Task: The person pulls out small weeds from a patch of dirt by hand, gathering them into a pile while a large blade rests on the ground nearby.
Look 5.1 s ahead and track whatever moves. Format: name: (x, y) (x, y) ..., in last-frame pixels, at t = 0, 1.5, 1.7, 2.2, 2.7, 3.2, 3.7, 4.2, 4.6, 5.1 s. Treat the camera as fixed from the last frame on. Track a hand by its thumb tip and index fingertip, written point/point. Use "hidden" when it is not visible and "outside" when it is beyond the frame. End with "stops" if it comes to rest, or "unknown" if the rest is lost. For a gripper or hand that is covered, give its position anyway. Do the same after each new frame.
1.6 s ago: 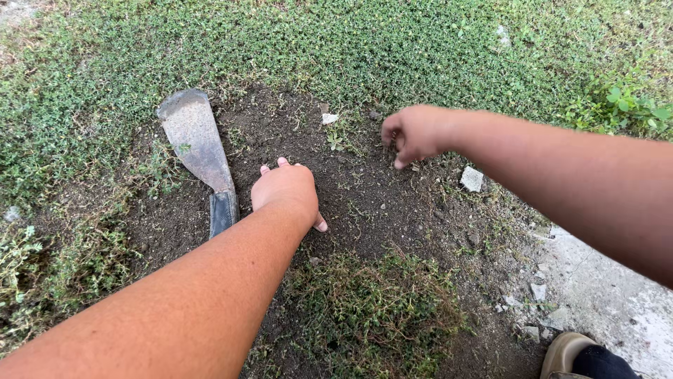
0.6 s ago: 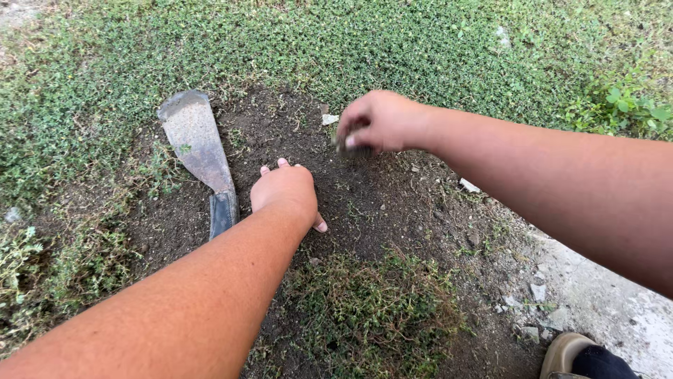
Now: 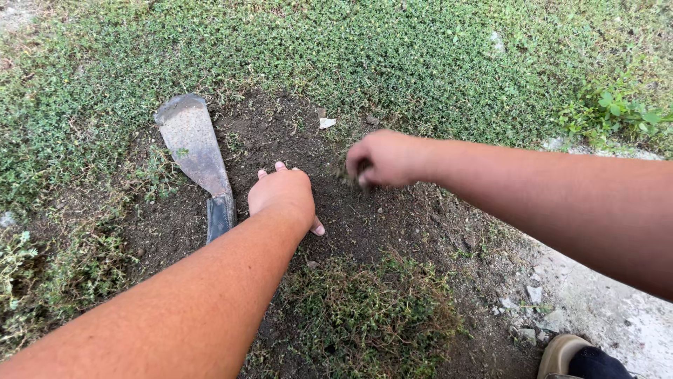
small weed sprig: (354, 174) (379, 245) stops
weed clump with soil: hidden hidden (333, 103) (338, 83) (328, 101) (340, 94) (350, 76) (363, 120) (352, 113) (389, 62)
right hand: (362, 185)/(355, 181) (333, 146)/(321, 135) (333, 101)/(325, 98) (348, 76)/(337, 75) (336, 98)/(324, 96) (344, 113)/(339, 84) (368, 59)/(359, 52) (385, 123)/(381, 123) (356, 130)/(360, 105) (386, 63)/(381, 55)

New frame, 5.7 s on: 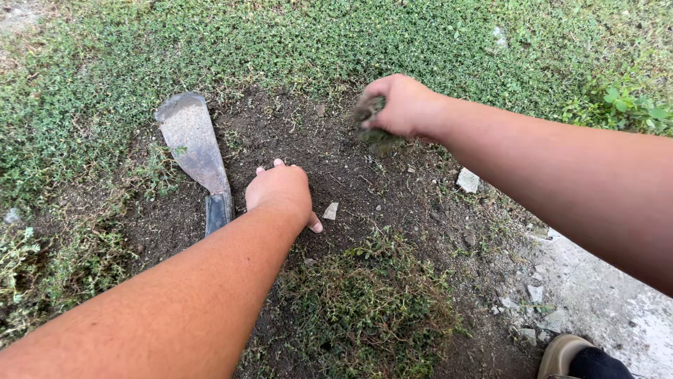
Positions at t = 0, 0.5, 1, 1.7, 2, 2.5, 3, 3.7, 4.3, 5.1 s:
weed clump with soil: (373, 122) (357, 241) (357, 241) (357, 241) (357, 241) (357, 241) (357, 241) hidden hidden hidden
weed clump with soil: hidden hidden (378, 101) (417, 98) (423, 87) (423, 123) (427, 113) (355, 276) stops
leafy weed clump with roots: hidden hidden hidden hidden hidden hidden hidden hidden (451, 100) (443, 83)
right hand: (369, 129)/(358, 120) (400, 131)/(387, 114) (380, 123)/(362, 89) (420, 119)/(411, 95) (445, 82)/(429, 79) (443, 127)/(437, 124) (426, 96)/(420, 92) (380, 161)/(369, 144) (458, 63)/(463, 56) (461, 86)/(446, 71)

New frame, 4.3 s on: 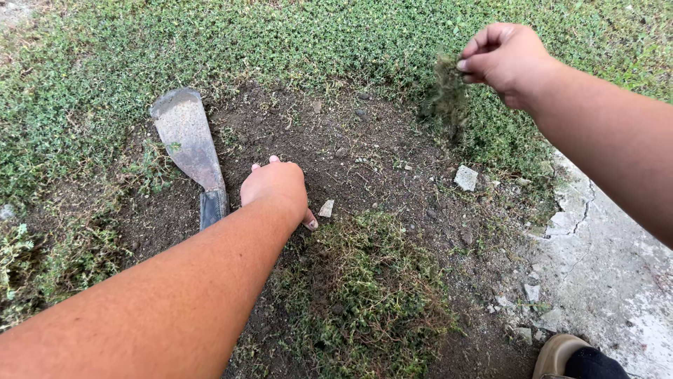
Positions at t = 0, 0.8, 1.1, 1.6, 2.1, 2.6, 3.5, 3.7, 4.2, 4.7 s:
leafy weed clump with roots: (449, 97) (441, 79) (449, 99) (441, 105) (439, 62) (406, 99) (417, 41) (453, 14) (381, 87) (391, 50)
right hand: (456, 60)/(461, 52) (460, 82)/(445, 67) (465, 97)/(451, 84) (437, 102)/(432, 63) (449, 56)/(445, 48) (402, 132)/(403, 105) (434, 27)/(424, 18) (429, 31)/(419, 25) (358, 87)/(359, 55) (370, 10)/(374, 21)

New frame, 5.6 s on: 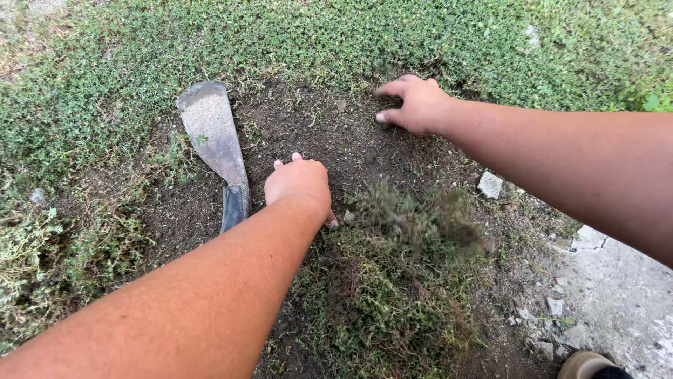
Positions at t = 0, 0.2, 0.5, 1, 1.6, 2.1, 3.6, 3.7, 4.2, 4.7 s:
weed clump with soil: hidden hidden hidden hidden hidden hidden hidden hidden (319, 79) (335, 84)
left hand: (332, 228)/(313, 172) (330, 228)/(312, 174) (330, 227)/(312, 173) (331, 227)/(314, 168) (331, 230)/(313, 174) (331, 228)/(313, 173) (321, 199)/(318, 169) (320, 196)/(318, 164) (329, 222)/(315, 169) (326, 221)/(314, 169)
right hand: (381, 122)/(378, 95) (397, 102)/(395, 104) (388, 90)/(391, 77) (402, 86)/(395, 70) (416, 86)/(413, 83) (374, 79)/(374, 70) (318, 88)/(311, 68) (331, 68)/(323, 65) (317, 116)/(307, 67) (324, 60)/(319, 52)

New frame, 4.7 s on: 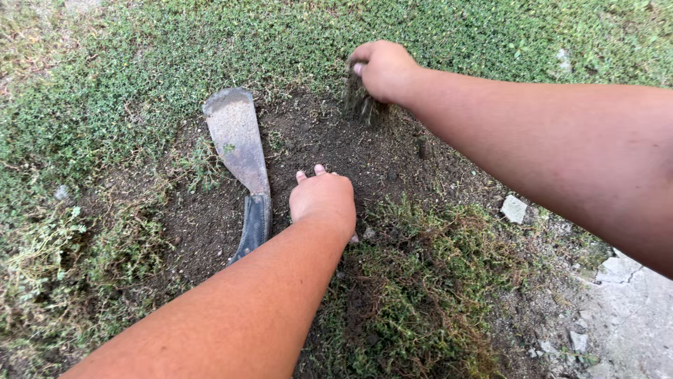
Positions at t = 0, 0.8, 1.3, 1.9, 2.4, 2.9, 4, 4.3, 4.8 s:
weed clump with soil: (361, 95) (359, 124) (412, 183) (404, 211) (404, 211) (404, 211) hidden hidden hidden
leafy weed clump with roots: hidden hidden hidden (539, 162) (557, 141) (572, 149) (536, 210) (559, 83) (519, 139)
right hand: (351, 70)/(346, 61) (355, 147)/(347, 112) (399, 146)/(396, 142) (528, 143)/(523, 138) (546, 142)/(541, 128) (567, 111)/(563, 105) (528, 187)/(510, 186) (542, 84)/(535, 73) (492, 138)/(482, 136)

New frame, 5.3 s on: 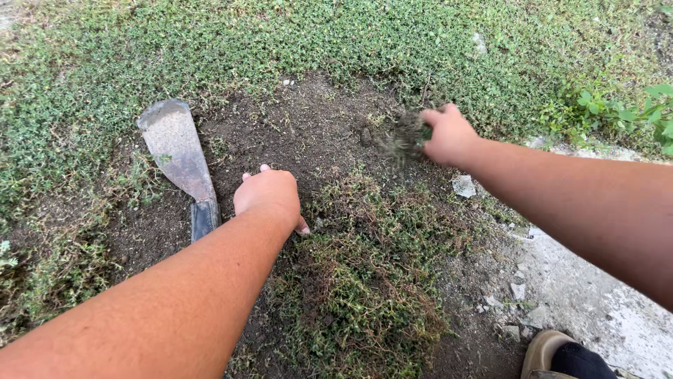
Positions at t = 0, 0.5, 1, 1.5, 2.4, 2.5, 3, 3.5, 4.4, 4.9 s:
large bundle of tangled weeds: (364, 274) (364, 274) (364, 274) (364, 274) (359, 263) (357, 266) (358, 219) (326, 207) hidden hidden
leafy weed clump with roots: (406, 135) (333, 161) (321, 170) (321, 170) (321, 170) (321, 170) hidden hidden hidden hidden
weed clump with soil: hidden hidden (468, 97) (427, 82) (363, 212) (363, 212) hidden hidden hidden hidden
left hand: (305, 236)/(283, 183) (306, 235)/(282, 183) (304, 238)/(284, 184) (305, 239)/(284, 183) (300, 232)/(282, 194) (302, 231)/(283, 192) (360, 201)/(319, 147) (309, 163)/(322, 162) (210, 191)/(171, 168) (307, 244)/(288, 204)
right hand: (427, 145)/(418, 119) (408, 119)/(404, 113) (492, 83)/(480, 77) (431, 105)/(419, 93) (370, 378)/(304, 271) (392, 378)/(305, 313) (390, 230)/(379, 158) (316, 187)/(318, 154) (238, 188)/(244, 163) (379, 185)/(374, 178)

